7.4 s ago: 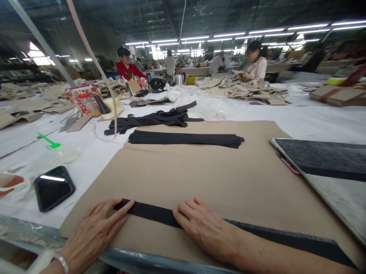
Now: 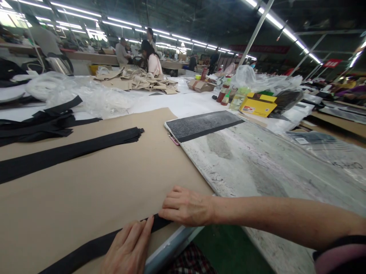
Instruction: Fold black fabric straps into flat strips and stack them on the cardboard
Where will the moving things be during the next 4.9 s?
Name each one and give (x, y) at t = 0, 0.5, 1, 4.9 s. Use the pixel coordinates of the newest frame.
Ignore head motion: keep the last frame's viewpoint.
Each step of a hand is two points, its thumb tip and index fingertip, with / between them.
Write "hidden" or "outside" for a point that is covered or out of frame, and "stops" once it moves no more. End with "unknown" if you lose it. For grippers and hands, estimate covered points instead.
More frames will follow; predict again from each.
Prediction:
black fabric strap: (100, 246) (110, 240) (110, 241) hidden
black fabric strap: (214, 130) (214, 130) (214, 130) (215, 121)
left hand: (138, 241)/(152, 218) (138, 239)/(157, 217) (139, 240)/(161, 215) (143, 150)/(146, 142)
right hand: (165, 216)/(164, 216) (170, 216)/(170, 214) (178, 212)/(163, 206) (185, 139)/(184, 141)

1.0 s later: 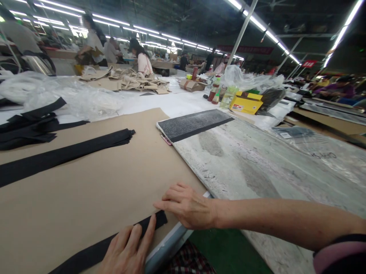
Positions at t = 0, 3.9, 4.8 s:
black fabric strap: (205, 129) (205, 120) (199, 123)
left hand: (133, 245)/(154, 217) (134, 152)/(137, 144) (171, 145)/(173, 139)
right hand: (171, 212)/(156, 208) (177, 139)/(176, 141) (216, 117)/(214, 118)

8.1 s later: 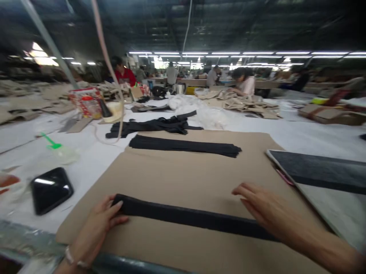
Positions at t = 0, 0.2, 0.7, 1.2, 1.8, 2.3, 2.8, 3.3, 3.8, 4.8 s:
black fabric strap: (194, 218) (206, 216) (188, 213) (186, 212) (186, 213) (184, 214) (183, 213) (181, 212) (197, 213) (206, 210)
left hand: (123, 201)/(120, 197) (121, 201)/(119, 199) (109, 200)/(108, 199) (107, 213)/(113, 199) (111, 219)/(116, 203) (112, 217)/(114, 203) (108, 219)/(112, 203) (106, 217)/(110, 201) (105, 213)/(117, 199) (105, 217)/(132, 203)
right hand: (242, 197)/(230, 197) (168, 226)/(155, 224) (140, 210)/(136, 201) (125, 204)/(123, 202) (127, 201)/(121, 202) (128, 206)/(121, 208) (124, 208)/(119, 207) (123, 208)/(112, 202) (131, 205)/(129, 207) (150, 211)/(147, 211)

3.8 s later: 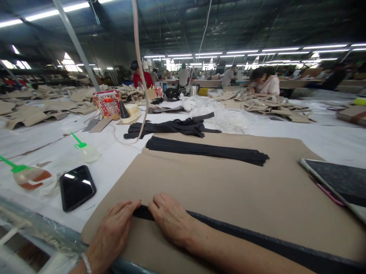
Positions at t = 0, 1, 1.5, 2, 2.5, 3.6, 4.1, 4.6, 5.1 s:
black fabric strap: (229, 231) (238, 228) (254, 233) (247, 238) (239, 237) (233, 237) (237, 239) (231, 237) (233, 237)
left hand: (130, 216)/(141, 203) (130, 220)/(155, 208) (130, 219)/(157, 209) (129, 221)/(156, 210) (173, 218)/(183, 204) (194, 232)/(217, 224) (215, 255)/(234, 244) stops
right hand: (154, 211)/(153, 213) (175, 221)/(172, 219) (196, 226)/(194, 227) (224, 233)/(218, 234) (227, 237)/(224, 238) (263, 249)/(258, 247) (266, 237)/(254, 239) (246, 238)/(247, 242) (244, 238)/(246, 234)

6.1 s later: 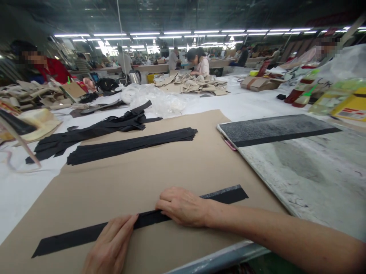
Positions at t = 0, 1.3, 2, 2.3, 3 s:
black fabric strap: (150, 218) (160, 214) (167, 211) (167, 212) (174, 209)
left hand: (129, 235)/(138, 215) (121, 232)/(147, 213) (130, 228)/(158, 209) (131, 224)/(156, 210) (164, 230)/(176, 212)
right hand: (162, 211)/(161, 211) (183, 209)/(178, 208) (192, 208)/(189, 207) (194, 205)/(191, 205) (193, 211)/(192, 201)

